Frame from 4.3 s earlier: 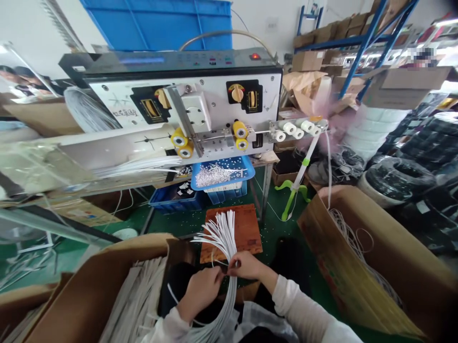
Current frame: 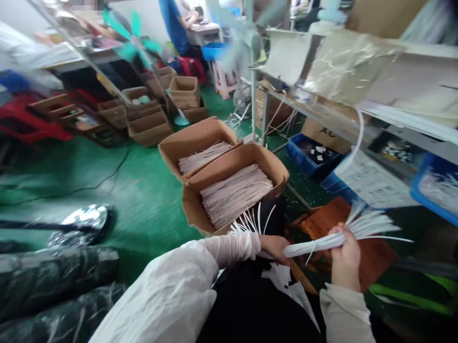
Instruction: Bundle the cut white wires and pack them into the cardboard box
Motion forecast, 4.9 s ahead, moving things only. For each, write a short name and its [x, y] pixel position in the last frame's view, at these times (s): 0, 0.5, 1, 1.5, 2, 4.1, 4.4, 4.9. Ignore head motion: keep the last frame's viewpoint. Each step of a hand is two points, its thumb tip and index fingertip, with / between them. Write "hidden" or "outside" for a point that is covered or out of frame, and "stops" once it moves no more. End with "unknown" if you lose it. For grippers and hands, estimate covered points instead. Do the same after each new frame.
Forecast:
bundle of white wires: [315, 246] [258, 199] [238, 191] hidden hidden hidden hidden hidden
bundle of white wires: [408, 122] [408, 122] [408, 122] [408, 122] [423, 128] outside [370, 202] [306, 203]
white tie wire: [312, 251] [258, 200] hidden hidden hidden hidden hidden hidden
left hand: [291, 272]/[289, 262] [218, 228]/[220, 225] unknown

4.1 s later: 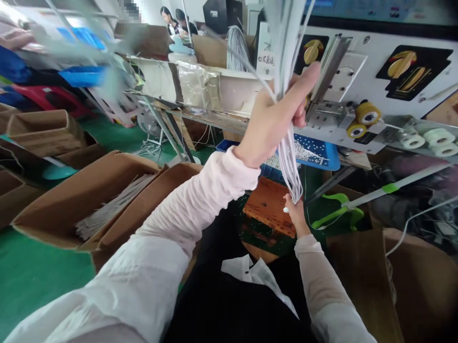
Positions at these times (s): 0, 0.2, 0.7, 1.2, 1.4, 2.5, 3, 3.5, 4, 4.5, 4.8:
bundle of white wires: [285, 133] [259, 170] [224, 195] [237, 238] [225, 240] [252, 240] [248, 219] [244, 218] [240, 217] [234, 227] [234, 225]
left hand: [317, 71]/[296, 108] [258, 102]/[252, 135] [185, 152]/[192, 165] [222, 201]/[220, 201] [288, 233]/[286, 223] [286, 222]/[284, 228] [262, 184]/[263, 191] unknown
right hand: [285, 196]/[284, 200] [284, 199]/[284, 206] [288, 204]/[284, 203] [296, 223]/[296, 229] [278, 212]/[279, 217] [284, 198]/[282, 195] [256, 208]/[255, 206] [230, 231]/[231, 236] [222, 246]/[219, 246] [261, 147]/[261, 144] [264, 124]/[266, 123]

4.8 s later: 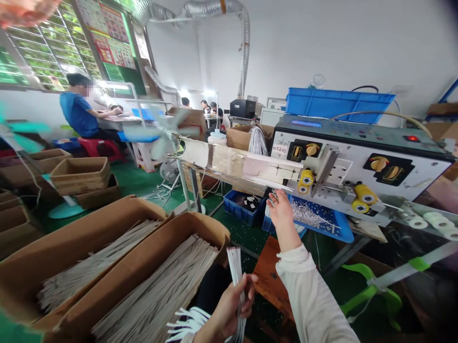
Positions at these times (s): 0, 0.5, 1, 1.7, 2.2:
bundle of white wires: [240, 305] [238, 306] [224, 294] outside outside
small bunch of white wires: [268, 183] [270, 182] [251, 242] [287, 322] hidden
left hand: [246, 273]/[257, 280] [244, 273]/[254, 280] [237, 258]/[245, 268] [289, 308]/[304, 325] [308, 340]/outside
right hand: [277, 192]/[279, 189] [282, 181]/[283, 179] [271, 244]/[260, 251] [286, 283]/[282, 265] [306, 301]/[301, 279]

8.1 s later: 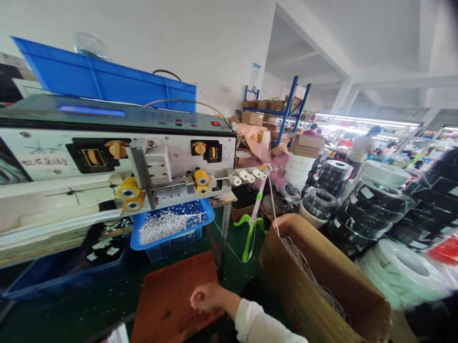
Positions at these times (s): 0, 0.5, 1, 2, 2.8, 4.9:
small bunch of white wires: [57, 227] [57, 227] [57, 227] [57, 227] [57, 230] outside
right hand: [191, 308]/[191, 305] [132, 295]/[128, 285] [103, 273]/[114, 256] [91, 235]/[99, 227] [90, 221]/[98, 220] unknown

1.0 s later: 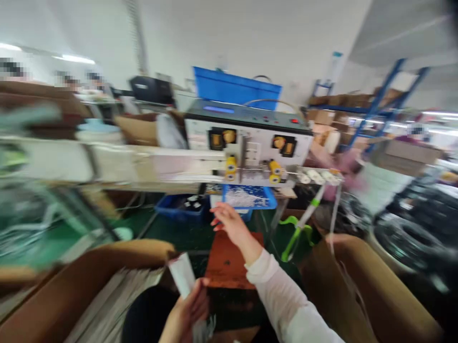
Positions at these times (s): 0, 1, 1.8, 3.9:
bundle of white wires: [190, 291] [176, 321] [174, 322] [220, 300]
small bunch of white wires: [190, 177] [190, 177] [192, 180] [240, 297]
left hand: [199, 285]/[206, 287] [183, 292]/[198, 293] [181, 294]/[195, 294] [231, 293]/[237, 302]
right hand: [212, 213]/[214, 206] [207, 188]/[208, 185] [206, 179]/[208, 180] unknown

